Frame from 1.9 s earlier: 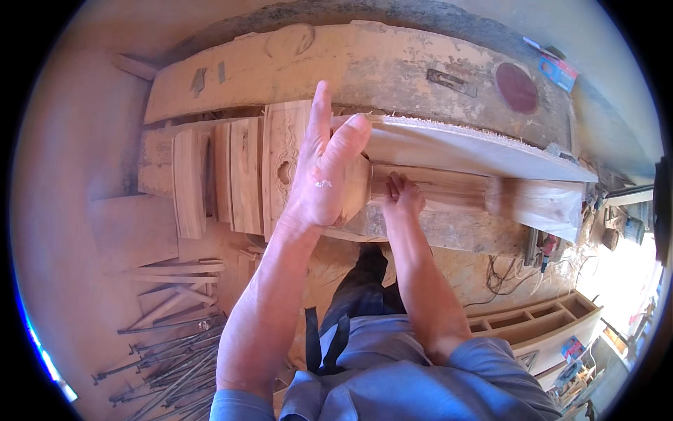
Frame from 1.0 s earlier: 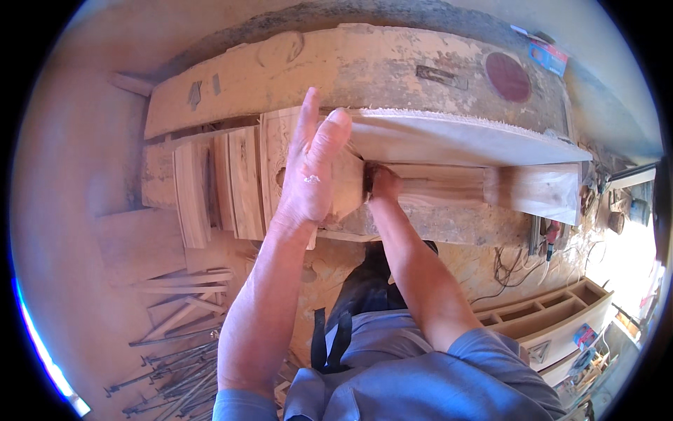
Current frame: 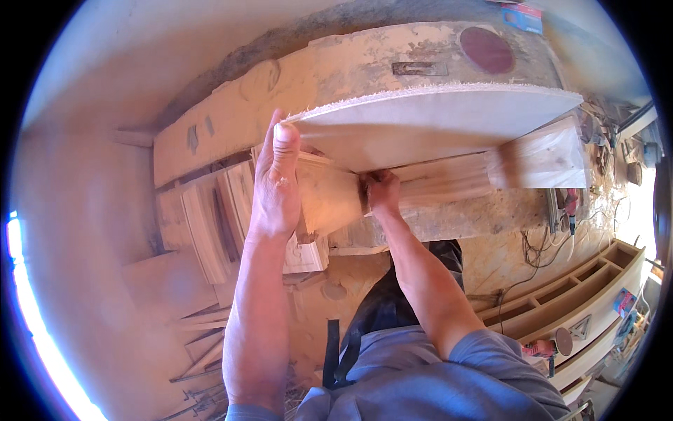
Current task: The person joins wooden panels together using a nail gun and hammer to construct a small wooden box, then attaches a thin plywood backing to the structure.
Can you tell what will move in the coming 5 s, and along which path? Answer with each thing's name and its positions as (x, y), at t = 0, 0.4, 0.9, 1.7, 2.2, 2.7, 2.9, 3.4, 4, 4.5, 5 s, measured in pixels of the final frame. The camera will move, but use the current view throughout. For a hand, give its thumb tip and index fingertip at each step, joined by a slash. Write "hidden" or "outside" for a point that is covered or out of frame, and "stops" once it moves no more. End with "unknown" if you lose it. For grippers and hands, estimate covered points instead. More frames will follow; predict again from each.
thin plywood backing sheet: (436, 124) (435, 130) (434, 128) (460, 117) (466, 133) (463, 123) (462, 122) (458, 119) (452, 124) (440, 127) (429, 126)
left hand: (281, 121)/(278, 115) (288, 136)/(286, 123) (305, 122)/(298, 110) (304, 122)/(311, 108) (307, 115)/(315, 111) (304, 112)/(328, 120) (303, 114)/(330, 121) (305, 108)/(329, 111) (299, 103)/(331, 124) (297, 112)/(319, 122) (287, 125)/(297, 131)
right hand: (365, 173)/(364, 172) (364, 175)/(364, 170) (373, 167)/(376, 154) (373, 158)/(374, 150) (375, 171)/(376, 152) (375, 162)/(376, 148) (375, 162)/(378, 151) (378, 162)/(380, 157) (376, 163)/(375, 153) (369, 172)/(372, 156) (372, 178)/(372, 165)

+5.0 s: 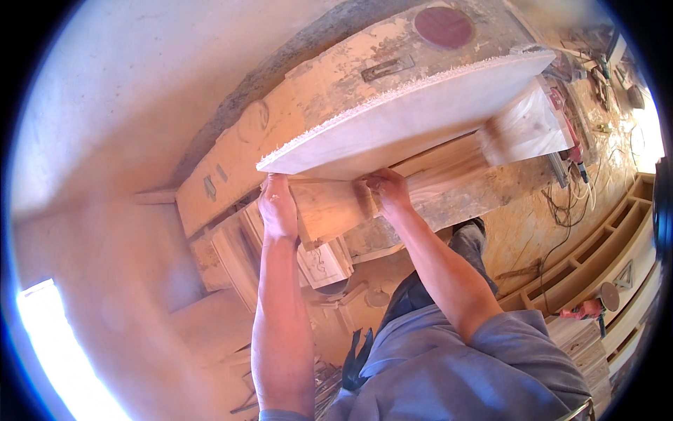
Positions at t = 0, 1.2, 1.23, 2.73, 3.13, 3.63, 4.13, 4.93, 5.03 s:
three-sided wooden box frame: (436, 172) (413, 191) (407, 193) (431, 185) (452, 195) (441, 226) (440, 204) (424, 204) (428, 207)
thin plywood backing sheet: (410, 121) (396, 153) (391, 153) (412, 147) (438, 166) (384, 206) (420, 164) (432, 175) (435, 175)
wooden panel with a dark knot: (273, 239) (273, 239) (273, 239) (273, 239) (273, 239) (273, 239) (273, 239) (259, 254) (253, 259)
left hand: (274, 163)/(288, 164) (314, 151)/(297, 147) (312, 152)/(294, 149) (301, 178)/(296, 176) (319, 159)/(272, 162) (451, 80)/(401, 67) (286, 252)/(267, 252) (260, 271)/(265, 251) (252, 286)/(261, 258)
right hand: (371, 185)/(369, 173) (304, 115)/(356, 116) (294, 111)/(350, 111) (493, 42)/(451, 82) (501, 65)/(470, 95) (507, 63)/(477, 88) (523, 103)/(504, 111) (528, 131)/(512, 143) (526, 127)/(509, 140)

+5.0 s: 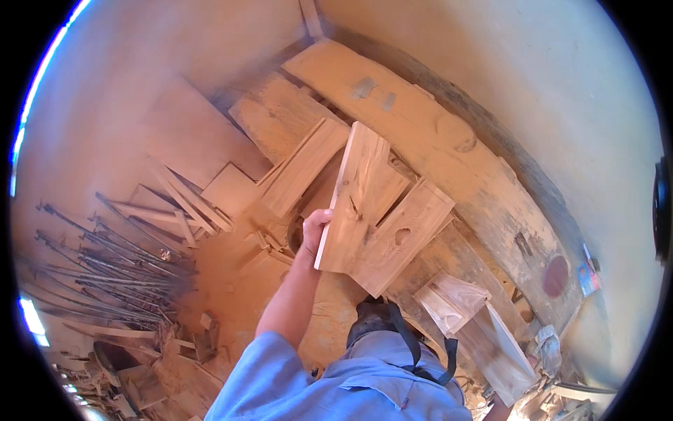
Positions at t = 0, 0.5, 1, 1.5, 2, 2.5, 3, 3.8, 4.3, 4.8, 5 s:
wooden panel with a dark knot: (353, 200) (377, 254) (329, 306) (355, 293) (431, 305) (417, 325) (447, 300) (460, 322) (480, 359) (430, 380) (424, 384)
red pneumatic nail gun: hidden hidden (532, 366) (524, 364) (530, 342) (538, 317) stops
flat wooden glue stick: hidden hidden (552, 358) (552, 358) (552, 358) (552, 358) (555, 359) (554, 385) outside outside outside
left hand: (326, 214)/(352, 205) (349, 291)/(375, 259) (307, 322)/(336, 286) (346, 316)/(332, 263) (449, 314)/(434, 271) (429, 356)/(412, 299) (471, 317)/(448, 268) (464, 348)/(455, 300) (452, 372)/(456, 361) (400, 385)/(409, 377) (397, 390)/(403, 381)
right hand: (514, 354)/(501, 347) (535, 350)/(526, 343) (523, 371)/(523, 369) (505, 376)/(506, 375) (507, 346)/(506, 345) (513, 360)/(523, 359) (529, 354)/(533, 348) (524, 384)/(523, 373) outside outside outside

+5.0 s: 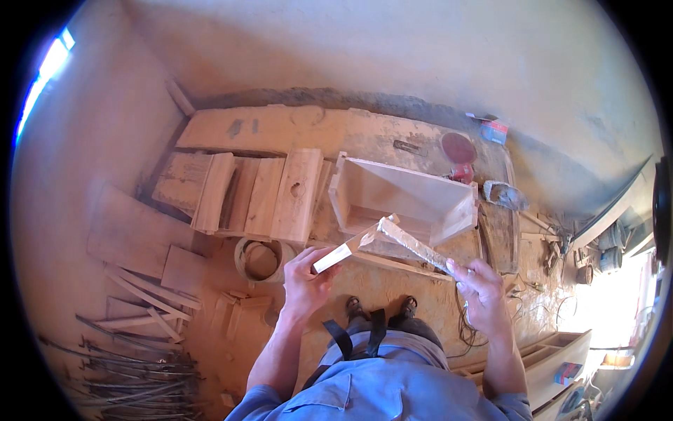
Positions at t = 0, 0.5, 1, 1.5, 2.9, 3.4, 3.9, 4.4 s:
wooden panel with a dark knot: (355, 244) (370, 247) (374, 245) (297, 232) (325, 232) (319, 230) (313, 229) (311, 231)
flat wooden glue stick: (417, 247) (470, 245) (436, 284) (460, 240) (421, 241) (404, 274) (407, 252) (378, 278)
left hand: (340, 267)/(336, 252) (358, 273)/(352, 264) (357, 270)/(356, 259) (266, 227)/(272, 217) (302, 236)/(303, 224) (296, 236)/(298, 224) (288, 232)/(290, 220) (287, 233)/(290, 220)
right hand: (462, 285)/(450, 265) (476, 284)/(473, 263) (447, 321)/(436, 300) (471, 287)/(447, 271) (432, 275)/(426, 255) (421, 295)/(417, 280) (426, 283)/(411, 273) (415, 295)/(397, 298)

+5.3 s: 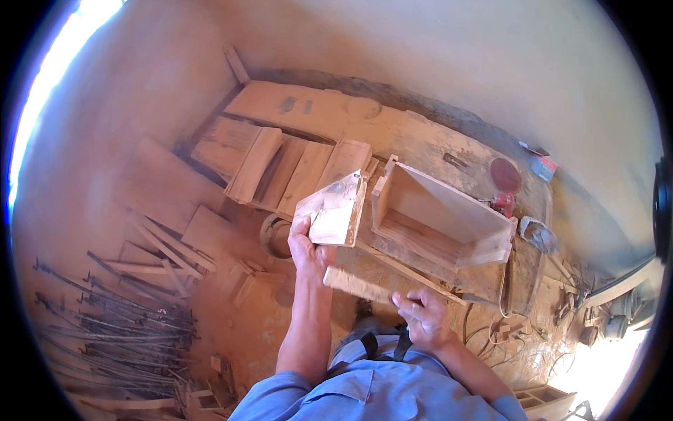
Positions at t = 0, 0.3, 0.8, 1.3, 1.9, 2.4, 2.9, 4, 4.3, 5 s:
three-sided wooden box frame: (423, 237) (423, 237) (423, 237) (423, 237) (423, 237) (476, 245) (481, 242) (425, 236) (424, 234) (421, 231)
wooden panel with a dark knot: (330, 210) (328, 211) (374, 191) (412, 201) (435, 212) (436, 208) (446, 207) (438, 201) (441, 201) (446, 208)
flat wooden glue stick: (363, 288) (509, 270) (529, 252) (527, 244) (551, 245) stops
left hand: (307, 215)/(313, 204) (299, 206)/(308, 196) (362, 180)/(357, 174) (399, 190)/(389, 185) (424, 211)/(411, 199) (426, 208)/(413, 197) (427, 211)/(415, 200) (381, 212)/(364, 194) (388, 211)/(381, 186) (382, 210)/(376, 186)
right hand: (400, 309)/(393, 298) (488, 311)/(500, 294) (521, 268)/(519, 265) (524, 256)/(526, 256) (496, 278)/(497, 269) (478, 274)/(495, 253) (474, 255)/(499, 242) (474, 251)/(472, 199) (477, 256)/(475, 201) (477, 260)/(478, 204)

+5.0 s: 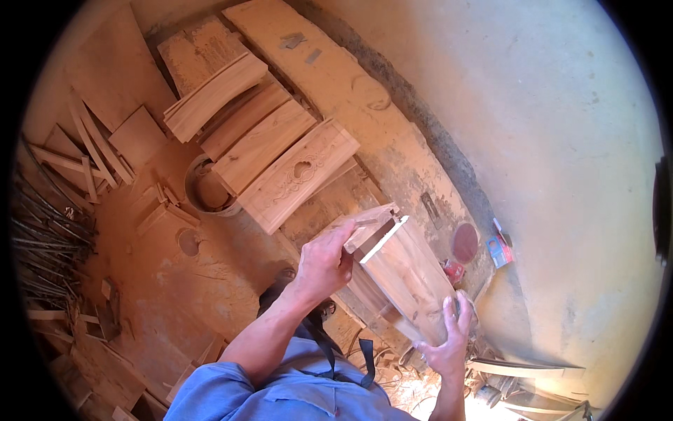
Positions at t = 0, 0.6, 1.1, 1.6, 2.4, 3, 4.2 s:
thin plywood backing sheet: hidden hidden hidden (408, 255) (391, 249) (379, 244) (379, 244)
wooden panel with a dark knot: (412, 279) (421, 280) (422, 282) (449, 277) (415, 276) (425, 292) (359, 289)
left hand: (345, 252)/(354, 224) (351, 254)/(359, 226) (348, 256)/(359, 228) (348, 256)/(356, 226) (377, 269)/(393, 240) (402, 310)/(432, 303) (362, 302)/(378, 299)
right hand: (415, 344)/(447, 299) (416, 345)/(450, 302) (421, 346)/(448, 302) (431, 351)/(467, 302) (418, 341)/(437, 305) (421, 355)/(433, 342) (352, 307)/(352, 298)

